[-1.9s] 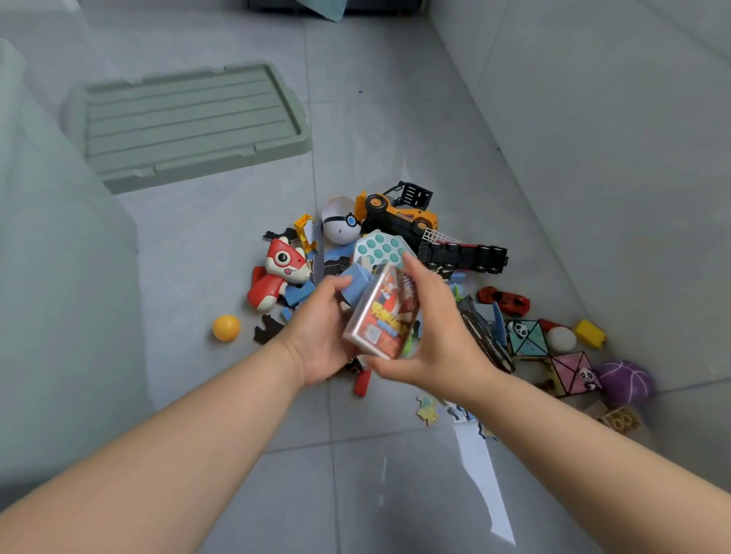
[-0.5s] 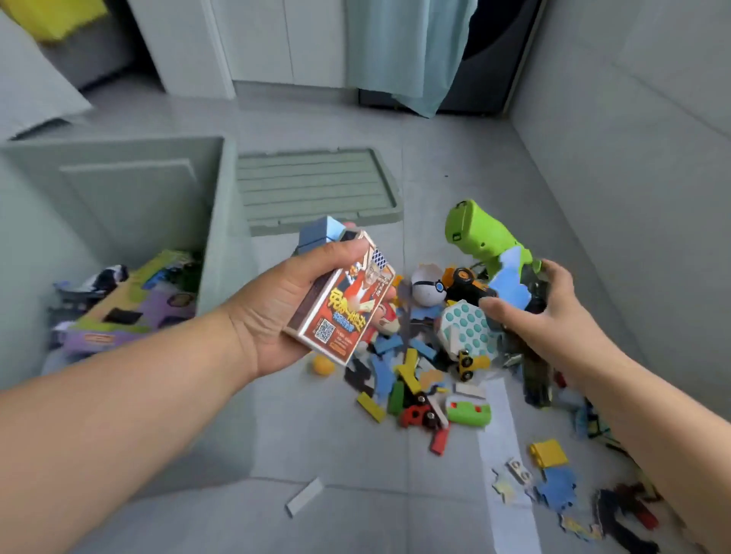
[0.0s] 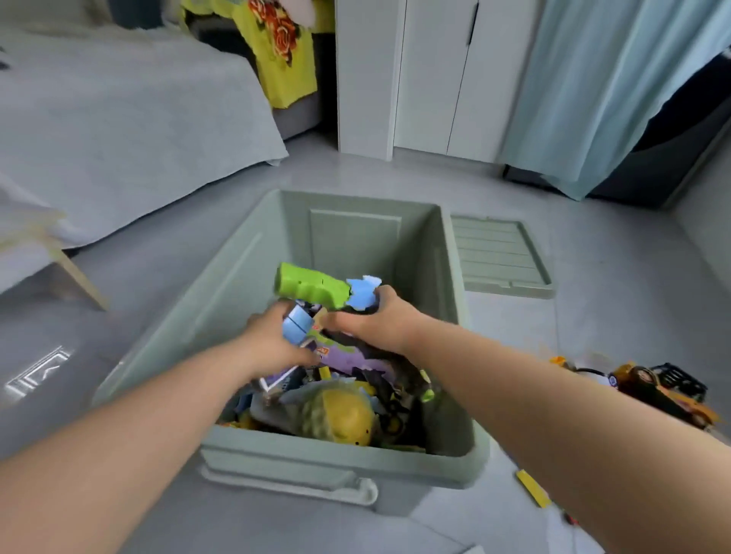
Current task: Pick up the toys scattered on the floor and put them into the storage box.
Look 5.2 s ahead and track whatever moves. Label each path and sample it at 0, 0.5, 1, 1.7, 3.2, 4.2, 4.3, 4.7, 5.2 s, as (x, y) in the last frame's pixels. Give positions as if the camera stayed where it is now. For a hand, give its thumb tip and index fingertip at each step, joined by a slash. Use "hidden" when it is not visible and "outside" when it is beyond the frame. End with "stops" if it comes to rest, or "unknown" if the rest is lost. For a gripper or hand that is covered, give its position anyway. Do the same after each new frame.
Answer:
red printed card box: (280, 375) (284, 412) hidden hidden hidden hidden hidden hidden hidden
light blue building brick: (298, 326) (299, 370) (387, 391) hidden hidden hidden hidden hidden hidden
green toy gun: (311, 286) (347, 355) (333, 354) stops
small dark grey puzzle piece: hidden hidden hidden hidden hidden outside outside outside (377, 319)
left hand: (328, 364)/(305, 317) (308, 393)/(301, 362) (696, 419)/(717, 397) outside outside outside outside (665, 501)/(704, 513) (375, 272)/(410, 289)
right hand: (321, 315)/(360, 297) (354, 361)/(377, 366) (690, 457)/(676, 449) outside outside outside outside outside/(714, 534) (387, 303)/(367, 283)

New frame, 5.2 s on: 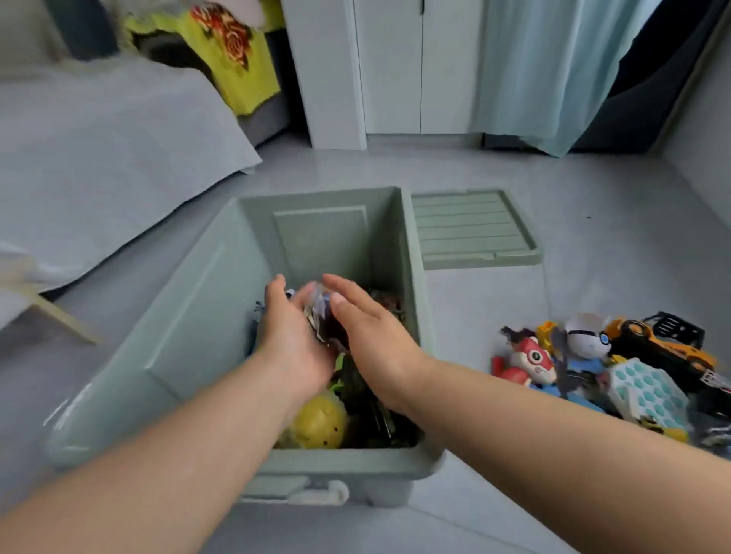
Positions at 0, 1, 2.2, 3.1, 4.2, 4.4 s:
red and black toy fire truck: outside outside outside (295, 302) hidden hidden
white and teal pop-it toy: (648, 394) (648, 394) (664, 406) (234, 379) hidden hidden
left hand: (316, 269)/(359, 280) (643, 401)/(668, 424) (640, 415)/(616, 412) (202, 367)/(201, 363) outside outside
right hand: (329, 298)/(308, 281) outside outside (302, 329)/(325, 314) outside outside

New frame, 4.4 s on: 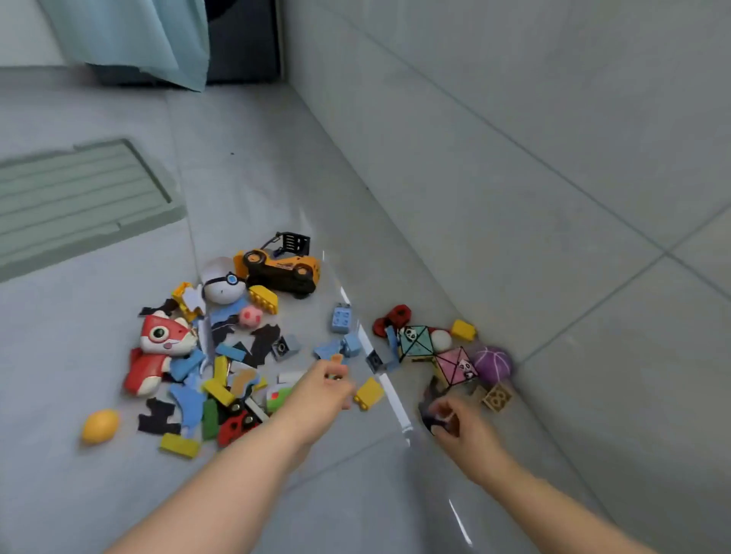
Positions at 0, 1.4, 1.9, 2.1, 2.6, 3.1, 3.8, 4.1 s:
black dolphin puzzle piece: hidden (374, 475) (367, 465) (368, 454) (364, 456) (371, 452) hidden hidden
dark shark puzzle piece: (432, 409) (407, 408) (349, 443) (352, 441) (354, 443) (354, 438) hidden hidden
red wooden block: (440, 396) (440, 396) (440, 396) (433, 392) (384, 437) (357, 468) hidden hidden
panda folding puzzle cube: (435, 354) (435, 354) (435, 354) (435, 354) (435, 354) (433, 353) (193, 379) hidden
left hand: (350, 380)/(351, 370) (351, 430)/(378, 432) (324, 421)/(359, 416) (333, 419)/(354, 407) (329, 416)/(363, 410) (330, 416)/(358, 407) (262, 367)/(259, 355) outside
right hand: (430, 429)/(427, 415) (424, 415)/(417, 378) (358, 444)/(367, 416) (425, 394)/(423, 373) (371, 435)/(381, 407) (440, 378)/(458, 342) (197, 501)/(238, 364) unknown

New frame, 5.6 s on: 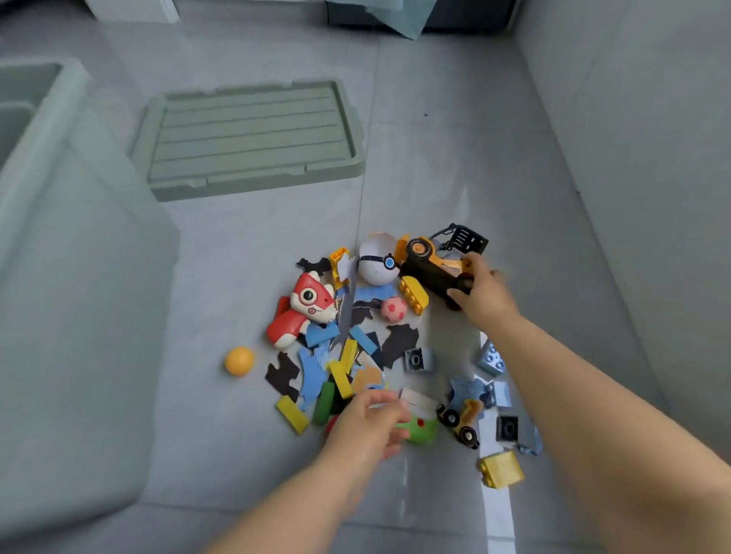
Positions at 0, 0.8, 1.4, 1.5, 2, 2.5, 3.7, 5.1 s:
orange toy forklift: (439, 265) outside outside outside hidden hidden hidden hidden
small white ball: (652, 470) (652, 470) (652, 470) (652, 470) (652, 470) (652, 470) outside hidden
tan building brick: outside outside outside outside outside outside hidden (460, 540)
left hand: (406, 405)/(406, 400) outside outside outside outside outside outside (493, 526)/outside
right hand: (450, 288)/(462, 255) outside/(69, 371) outside outside outside outside outside/(664, 549) outside

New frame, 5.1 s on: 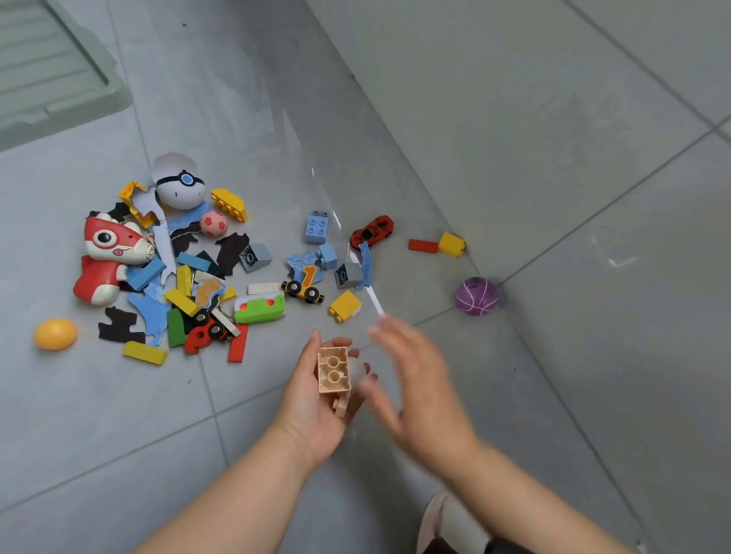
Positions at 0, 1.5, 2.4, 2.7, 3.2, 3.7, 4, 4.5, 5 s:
tan building brick: (333, 369) outside hidden hidden hidden hidden hidden hidden hidden
purple mini basketball: (476, 296) outside hidden hidden hidden hidden hidden hidden hidden
yellow building brick: (452, 243) (452, 243) (452, 243) (443, 245) (427, 247) (310, 297) (276, 336) (214, 362) (211, 359)
red wooden block: (423, 246) (423, 246) (423, 246) (423, 246) (415, 247) (289, 305) (257, 343) (218, 368) (244, 392)
grey square building brick: (347, 274) (347, 274) (347, 274) (347, 274) (347, 274) (347, 274) (344, 280) (193, 381) (187, 376)
yellow building brick: (345, 305) (345, 305) (345, 305) (345, 305) (345, 305) (345, 305) (345, 305) (345, 305) (259, 318)
right hand: (365, 371)/(373, 323) outside (438, 284)/(448, 255) (442, 252)/(435, 221) (425, 265)/(424, 241) (290, 306)/(286, 264) (340, 285)/(348, 265) (209, 365)/(225, 312) (243, 338)/(254, 293)

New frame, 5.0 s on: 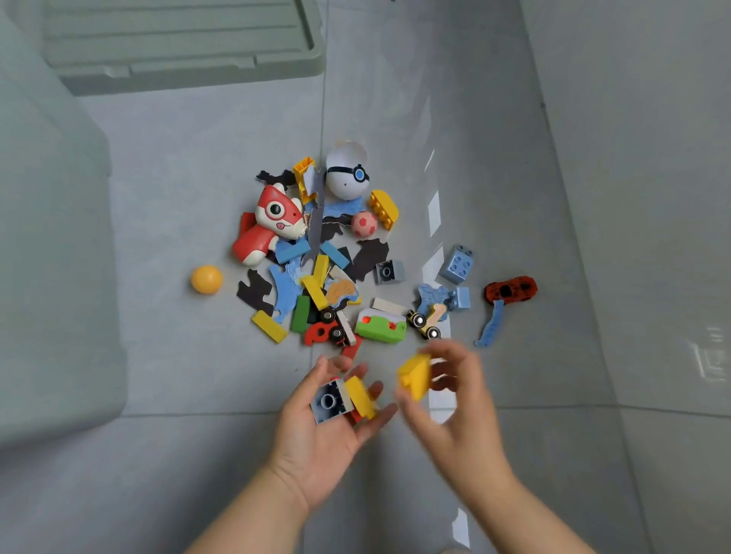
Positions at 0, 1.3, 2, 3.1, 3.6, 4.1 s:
red wooden block: (353, 416) outside stops
grey square building brick: (389, 272) hidden (381, 274) (246, 358) hidden hidden
red wooden number car: (324, 330) (324, 330) (324, 330) (326, 306) (221, 376) (212, 373)
orange and blue puzzle piece: (340, 292) (340, 292) (340, 292) hidden (274, 313) (252, 315)
right hand: (393, 388)/(420, 348) outside (385, 282)/(381, 256) (329, 311)/(336, 294) (230, 382)/(230, 349) (354, 328)/(349, 273)

